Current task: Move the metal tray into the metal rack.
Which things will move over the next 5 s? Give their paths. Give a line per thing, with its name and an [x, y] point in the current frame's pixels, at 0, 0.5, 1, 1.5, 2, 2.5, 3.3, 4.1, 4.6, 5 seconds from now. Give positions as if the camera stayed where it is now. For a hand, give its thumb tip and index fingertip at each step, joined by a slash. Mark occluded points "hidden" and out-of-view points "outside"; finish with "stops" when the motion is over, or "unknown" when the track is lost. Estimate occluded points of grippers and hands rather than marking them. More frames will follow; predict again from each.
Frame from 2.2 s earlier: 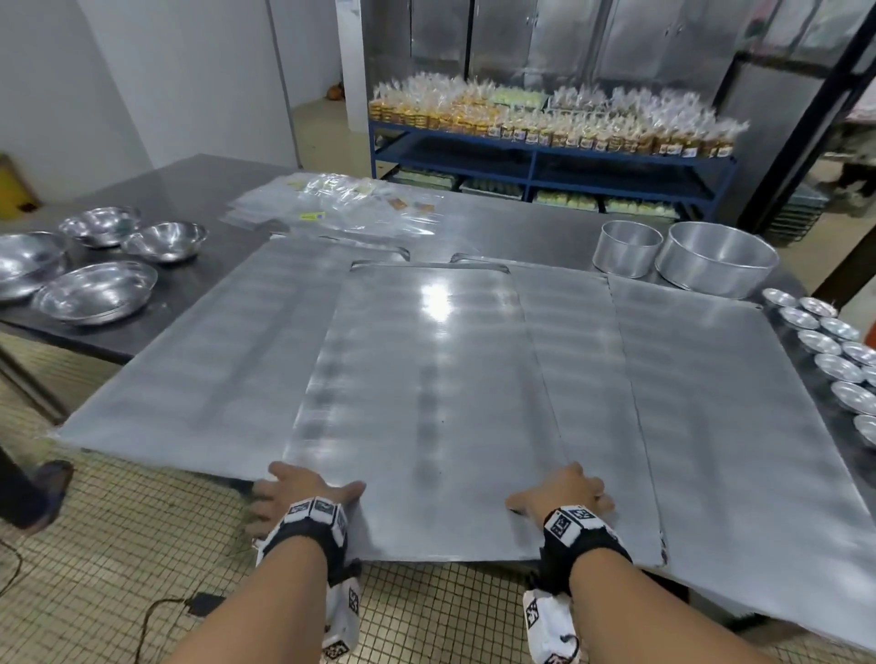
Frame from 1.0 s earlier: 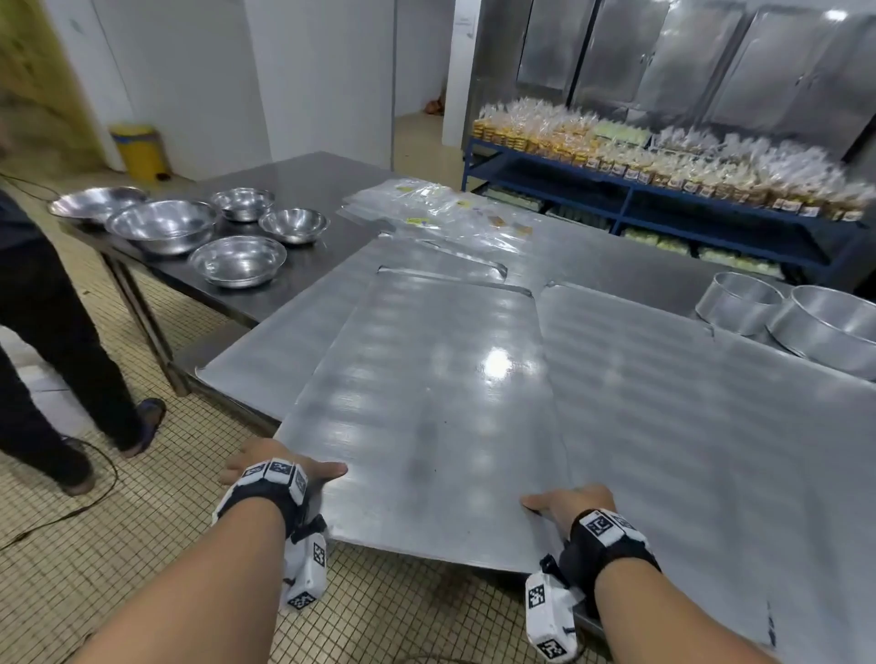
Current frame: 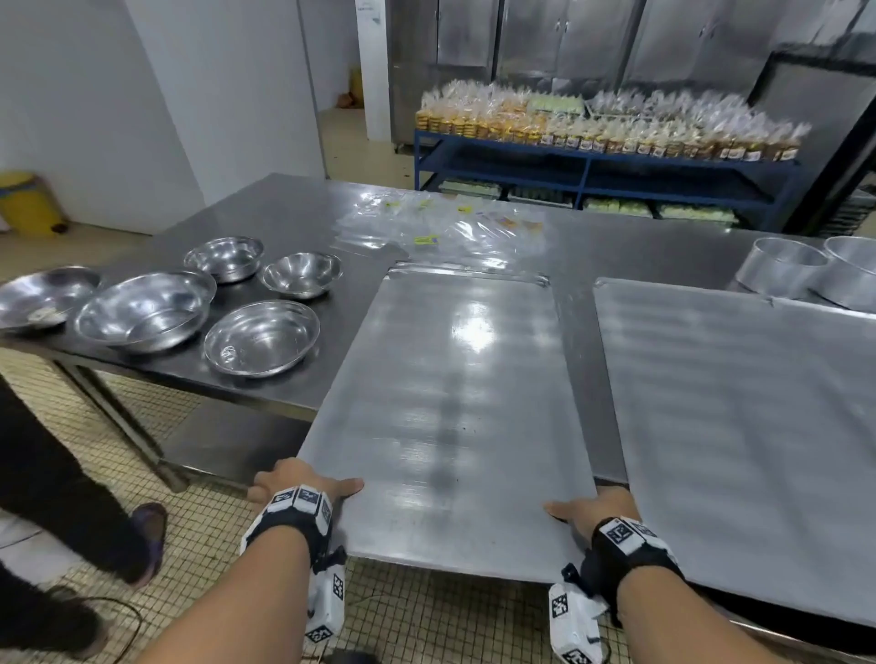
large flat metal tray: [458, 397] [467, 386] [471, 388] [450, 401] [464, 416] [623, 466] outside hidden hidden hidden
left hand: [362, 484]/[289, 483] [374, 476]/[297, 474] [357, 442]/[319, 461] [352, 460]/[324, 477] [350, 460]/[333, 462] [455, 418]/[463, 411] outside outside outside outside
right hand: [534, 507]/[567, 509] [533, 496]/[573, 498] [568, 464]/[605, 485] [539, 492]/[562, 510] [569, 522]/[599, 540] outside unknown

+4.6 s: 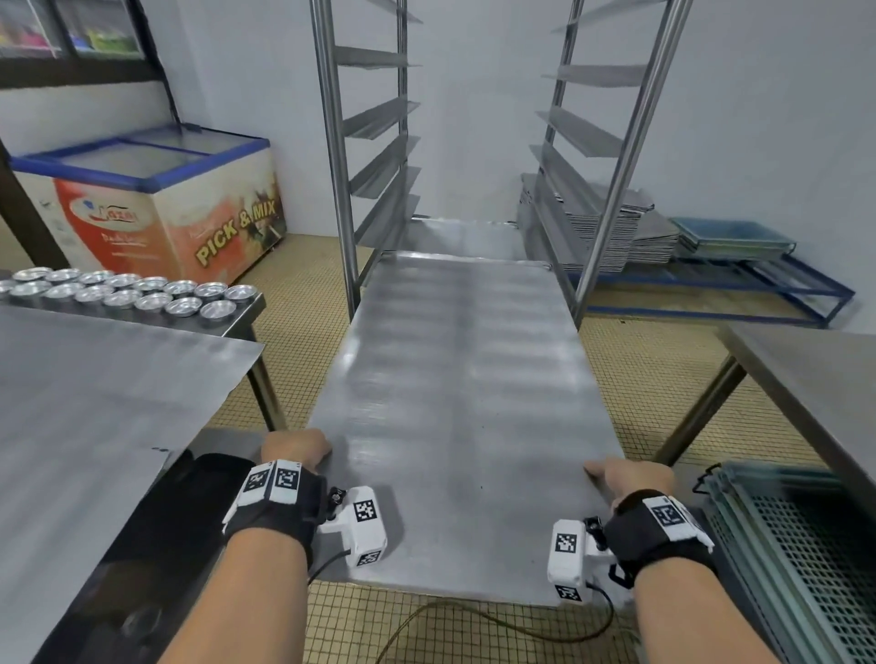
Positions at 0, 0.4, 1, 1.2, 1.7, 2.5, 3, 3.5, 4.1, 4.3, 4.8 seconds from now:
large flat metal tray: [465, 390] [452, 330] [468, 268] [470, 261] [468, 255] [465, 247] [468, 228] [472, 218] [464, 215] [457, 224] [457, 224]
left hand: [324, 445]/[307, 447] [338, 377]/[325, 381] [375, 310]/[362, 316] [378, 301]/[366, 305] [379, 288]/[366, 291] [414, 341]/[407, 318] [417, 309]/[414, 284] [421, 287]/[418, 260] [399, 303]/[404, 269] [359, 319]/[358, 308] [92, 484]/[77, 478]
right hand: [584, 465]/[621, 481] [552, 397]/[574, 411] [545, 321]/[558, 328] [541, 308]/[560, 317] [550, 296]/[566, 303] [516, 350]/[508, 320] [510, 311]/[503, 289] [507, 294]/[501, 271] [500, 295]/[503, 275] [468, 304]/[470, 289] [227, 393]/[234, 387]

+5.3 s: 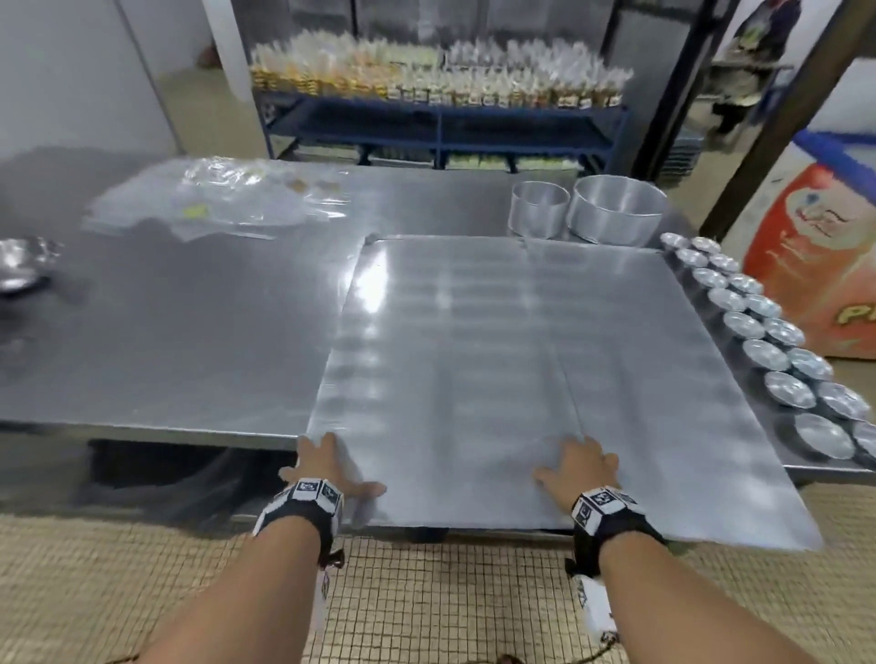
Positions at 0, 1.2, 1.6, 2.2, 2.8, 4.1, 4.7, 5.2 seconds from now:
large flat metal tray: [449, 363] [584, 395] [633, 400] [680, 377] [674, 376] [472, 428] [465, 413] [399, 437]
right hand: [541, 473]/[559, 452] [680, 505]/[715, 503] [724, 513]/[761, 513] [749, 477]/[782, 484] [739, 483]/[772, 486] [581, 523]/[608, 539] [558, 479]/[606, 517] [511, 544]/[526, 580]

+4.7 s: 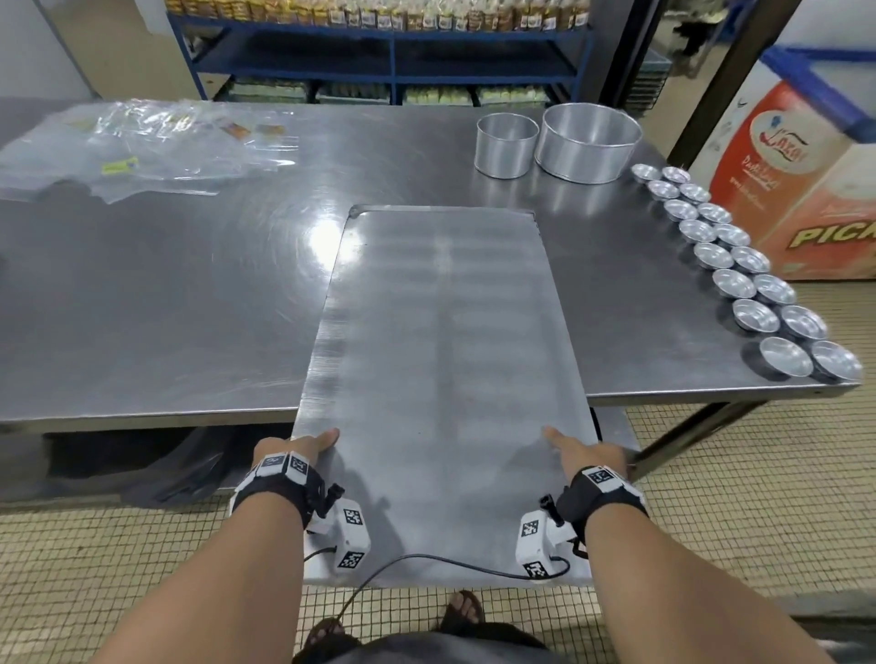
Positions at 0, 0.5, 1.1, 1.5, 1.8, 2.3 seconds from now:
large flat metal tray: [445, 370] [395, 400] [405, 470] [408, 514] [371, 555] outside
left hand: [345, 429]/[304, 461] [288, 436]/[239, 450] [288, 472]/[239, 492] [293, 480]/[259, 485] [282, 468]/[259, 457] [283, 528]/[278, 509]
right hand: [542, 425]/[588, 455] [500, 493]/[517, 526] [485, 611]/outside outside outside outside

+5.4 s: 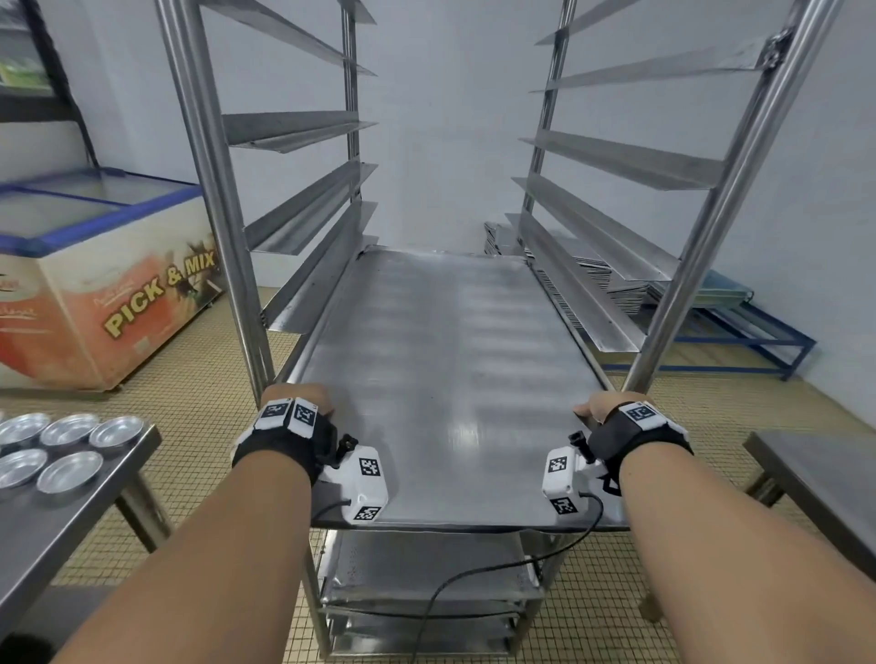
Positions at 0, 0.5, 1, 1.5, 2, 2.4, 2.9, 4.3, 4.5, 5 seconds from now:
large flat metal tray: [452, 363] [455, 353] [451, 345] [446, 340] [439, 320] [437, 312] [438, 304] [425, 201] stops
tall metal tray rack: [449, 281] [449, 281] [449, 281] [449, 281] [449, 281] [449, 281] [449, 281] [455, 261] [454, 254] [448, 230]
left hand: [326, 412]/[326, 416] [358, 395]/[317, 384] [395, 548]/[368, 460] [376, 500]/[379, 429] [385, 430]/[387, 375] [385, 406]/[385, 360] [376, 410]/[377, 358] [243, 195]/[234, 209] [251, 187]/[244, 209] [296, 172]/[283, 187]
right hand: [581, 409]/[588, 409] [578, 409]/[611, 411] [565, 549]/[572, 471] [581, 497]/[563, 438] [561, 429]/[545, 393] [552, 406]/[534, 378] [547, 414]/[542, 366] [680, 234]/[697, 241] [663, 227]/[678, 233] [615, 203]/[628, 209]

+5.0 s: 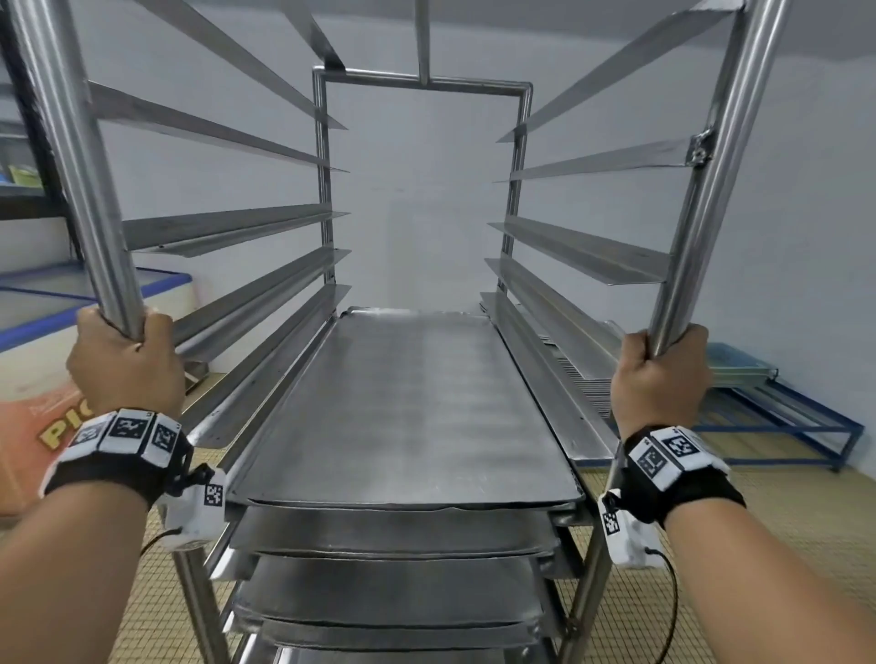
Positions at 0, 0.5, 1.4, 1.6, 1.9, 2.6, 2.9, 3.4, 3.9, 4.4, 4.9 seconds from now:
tall metal tray rack: [411, 353] [402, 327] [395, 298] [397, 292] [395, 287] [394, 274] [392, 270] [394, 263] [393, 257] [393, 251] [399, 247]
left hand: [145, 306]/[136, 324] [205, 281]/[197, 291] [239, 256]/[230, 274] [262, 254]/[256, 261] [264, 253]/[260, 254] [290, 239]/[286, 245] [290, 236]/[284, 243] [307, 228]/[299, 242] [319, 224]/[314, 230] [324, 221]/[318, 228] [337, 218]/[334, 225]
right hand: [648, 332]/[667, 338] [578, 297]/[593, 304] [515, 264]/[525, 269] [507, 258]/[516, 263] [499, 253]/[506, 257] [479, 243]/[486, 247] [472, 239]/[478, 243] [466, 236]/[470, 240] [459, 231]/[463, 235] [449, 228]/[453, 231] [451, 225]/[455, 228]

